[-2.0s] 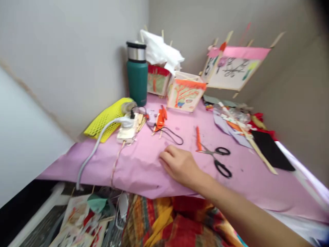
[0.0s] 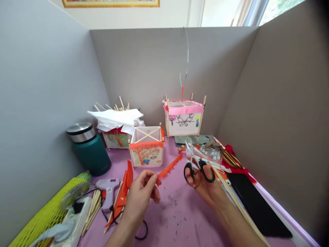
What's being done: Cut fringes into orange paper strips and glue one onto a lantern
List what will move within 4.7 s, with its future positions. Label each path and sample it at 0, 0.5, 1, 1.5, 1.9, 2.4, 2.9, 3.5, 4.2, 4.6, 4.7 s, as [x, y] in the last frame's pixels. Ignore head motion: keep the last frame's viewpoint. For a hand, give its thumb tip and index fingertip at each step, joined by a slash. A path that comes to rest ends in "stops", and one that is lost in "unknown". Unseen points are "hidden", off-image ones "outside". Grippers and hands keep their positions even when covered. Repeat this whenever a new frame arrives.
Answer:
black-handled scissors: [194, 161] [175, 194] [171, 200] [172, 205] [169, 203] stops
fringed orange paper strip: [169, 169] [158, 167] [155, 173] [156, 172] [158, 174] [161, 175] stops
left hand: [157, 175]/[158, 182] [156, 176]/[152, 175] [156, 180]/[154, 181] [153, 178]/[151, 180] [155, 183]/[153, 183] [156, 185]/[155, 184] stops
right hand: [207, 166]/[188, 160] [176, 210]/[172, 197] [170, 213]/[171, 205] [171, 226]/[171, 210] [168, 216]/[168, 207] [167, 216]/[168, 206] [165, 217]/[167, 207] [165, 217]/[168, 207] [165, 216]/[167, 207] [164, 216]/[166, 205] [164, 215]/[166, 204]

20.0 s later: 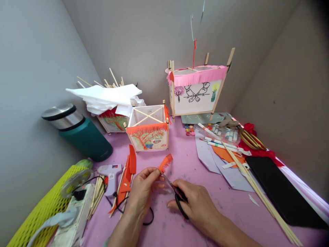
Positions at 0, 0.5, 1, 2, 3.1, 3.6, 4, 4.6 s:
right hand: [169, 201]/[172, 192] [169, 201]/[173, 194] [172, 206]/[175, 199] [175, 206]/[175, 199] [174, 209]/[176, 200] [174, 207]/[176, 199] [173, 207]/[178, 199] [171, 203]/[175, 196]

